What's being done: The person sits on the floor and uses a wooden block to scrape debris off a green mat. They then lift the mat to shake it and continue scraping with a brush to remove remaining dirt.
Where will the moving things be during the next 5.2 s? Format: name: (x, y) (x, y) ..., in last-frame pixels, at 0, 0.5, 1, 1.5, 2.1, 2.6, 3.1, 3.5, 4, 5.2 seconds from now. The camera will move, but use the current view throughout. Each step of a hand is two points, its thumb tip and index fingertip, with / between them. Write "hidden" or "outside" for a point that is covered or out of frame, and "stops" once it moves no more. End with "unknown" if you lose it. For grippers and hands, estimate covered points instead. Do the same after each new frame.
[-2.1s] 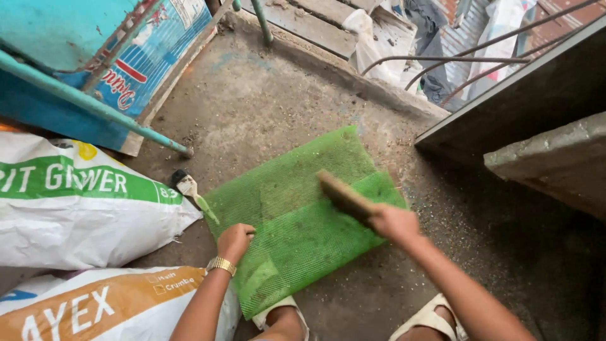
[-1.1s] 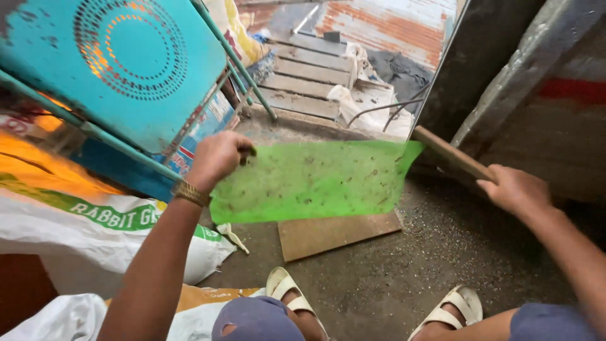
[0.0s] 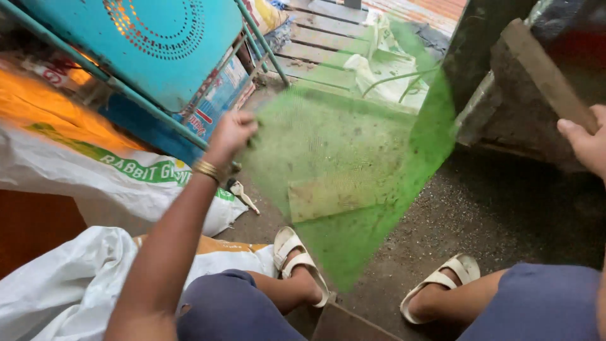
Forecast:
green mesh mat: (348, 161) (355, 200) (356, 195) (362, 193) (364, 190) (365, 190) (366, 191) (369, 188) (363, 184) (372, 189)
wooden block scraper: (542, 90) (391, 169) (349, 177) (307, 205) (328, 190) (322, 195) (308, 210) (331, 189) (366, 177) (340, 189)
left hand: (259, 128)/(262, 129) (277, 201)/(283, 196) (281, 218)/(279, 211) (288, 220)/(285, 213) (287, 219)/(284, 213) (288, 217)/(285, 211) (288, 219)/(285, 212) (291, 218)/(288, 212) (286, 205)/(284, 197) (288, 223)/(281, 219)
right hand: (555, 120)/(574, 117) (413, 182)/(422, 183) (357, 191)/(368, 193) (329, 218)/(334, 217) (341, 209)/(348, 208) (336, 213)/(342, 213) (328, 221)/(333, 221) (344, 205)/(352, 205) (369, 194)/(378, 198) (347, 210)/(352, 210)

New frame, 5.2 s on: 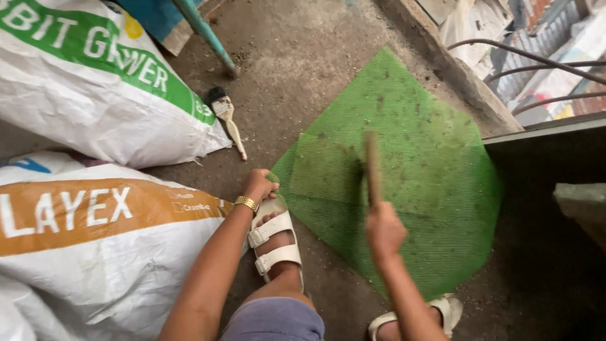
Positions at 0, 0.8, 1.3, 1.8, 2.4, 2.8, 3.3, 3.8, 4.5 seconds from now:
green mesh mat: (391, 177) (389, 186) (376, 203) (383, 207) (385, 206) (384, 218) (376, 223) (362, 211) (362, 211)
wooden block scraper: (371, 180) (328, 188) (451, 207) (347, 184) (371, 164) (412, 167) (406, 164) (448, 209) (489, 288)
left hand: (278, 185)/(269, 171) (280, 218)/(280, 205) (273, 232)/(281, 224) (286, 229)/(282, 223) (290, 232)/(289, 227) (284, 244)/(287, 237) (268, 252)/(270, 250) (249, 151)/(239, 159) (245, 154)/(242, 162)
right hand: (369, 212)/(375, 214) (348, 224)/(352, 226) (447, 229)/(454, 238) (351, 222)/(354, 217) (366, 198)/(374, 199) (404, 194)/(412, 198) (404, 195)/(409, 196) (453, 230)/(450, 229) (488, 297)/(484, 300)

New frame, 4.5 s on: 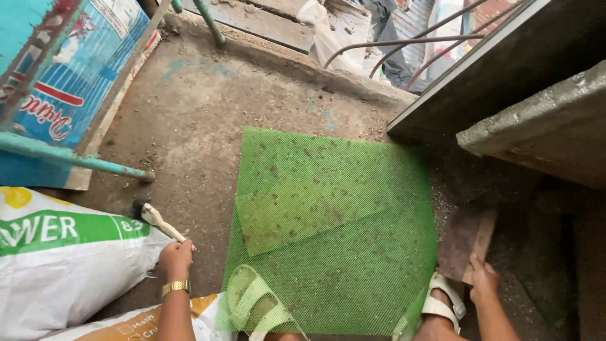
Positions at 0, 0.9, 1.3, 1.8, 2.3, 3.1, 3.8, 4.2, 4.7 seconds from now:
green mesh mat: (331, 232) (331, 232) (336, 225) (338, 232) (341, 247) (348, 254) (344, 249) (347, 254) (358, 254)
white-handled paintbrush: (159, 222) (352, 205) (284, 232) (277, 238) (402, 184) (373, 191) (260, 235) (360, 174) (364, 178)
left hand: (191, 246)/(192, 254) (233, 261)/(228, 262) (238, 272)/(231, 270) (248, 284)/(240, 287) (264, 306)/(264, 290) (260, 320)/(262, 301) (259, 319)/(253, 318) (260, 323)/(254, 322) outside/(277, 332)
right hand: (473, 251)/(473, 256) (358, 227)/(360, 217) (311, 253)/(304, 236) (302, 246)/(303, 258) (413, 203)/(412, 203) (377, 207)/(375, 207) (286, 235)/(292, 242) (362, 185)/(363, 192) (372, 190)/(371, 192)

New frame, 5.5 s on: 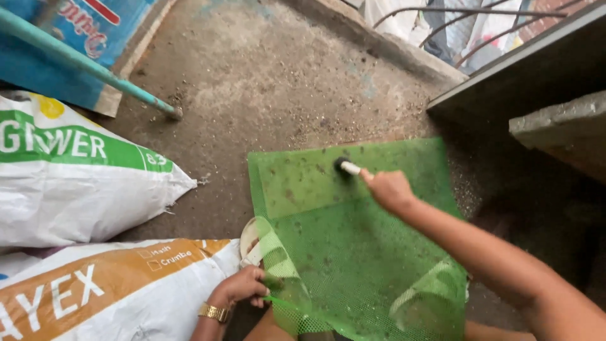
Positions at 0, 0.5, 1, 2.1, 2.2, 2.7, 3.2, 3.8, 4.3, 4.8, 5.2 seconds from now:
green mesh mat: (360, 237) (358, 237) (357, 237) (292, 191) (298, 196) (304, 176) (301, 119) (303, 122) (301, 111) (301, 116) (303, 111)
white-handled paintbrush: (350, 169) (332, 190) (296, 173) (434, 161) (398, 165) (412, 154) (407, 171) (375, 176) (359, 179) (341, 188) (402, 150)
left hand: (268, 294)/(271, 290) (268, 298)/(280, 290) (267, 296)/(275, 293) (196, 255)/(200, 239) (203, 248)/(205, 232) (211, 238)/(209, 232) (239, 205)/(227, 210) (259, 232)/(259, 224) (247, 225)/(243, 225) (249, 231)/(249, 227) (249, 232)/(250, 229)
right hand: (378, 182)/(364, 170) (366, 202)/(353, 191) (310, 182)/(312, 191) (435, 167)/(425, 189) (407, 183)/(400, 190) (421, 180)/(423, 168) (417, 194)/(418, 181) (384, 203)/(380, 197) (370, 218)/(367, 204) (356, 218)/(352, 209) (398, 167)/(396, 175)

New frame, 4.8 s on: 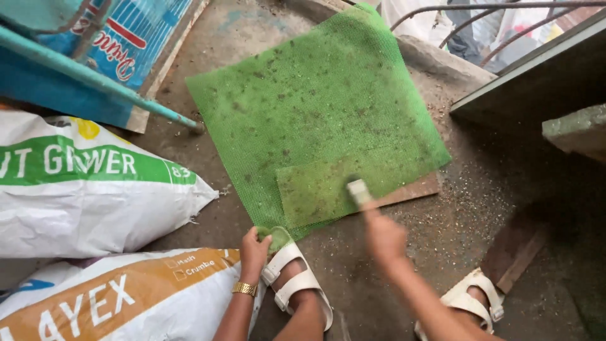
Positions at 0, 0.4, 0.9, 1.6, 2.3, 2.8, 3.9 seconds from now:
green mesh mat: (317, 123) (318, 118) (322, 126) (448, 6) outside outside (391, 221)
white-handled paintbrush: (360, 193) (423, 153) (399, 161) outside hidden hidden (451, 196)
left hand: (269, 238)/(269, 235) (269, 240)/(270, 236) (269, 242)/(271, 235) outside unknown
right hand: (377, 224)/(372, 215) (419, 171)/(418, 179) (401, 179)/(396, 187) (601, 239)/outside outside unknown

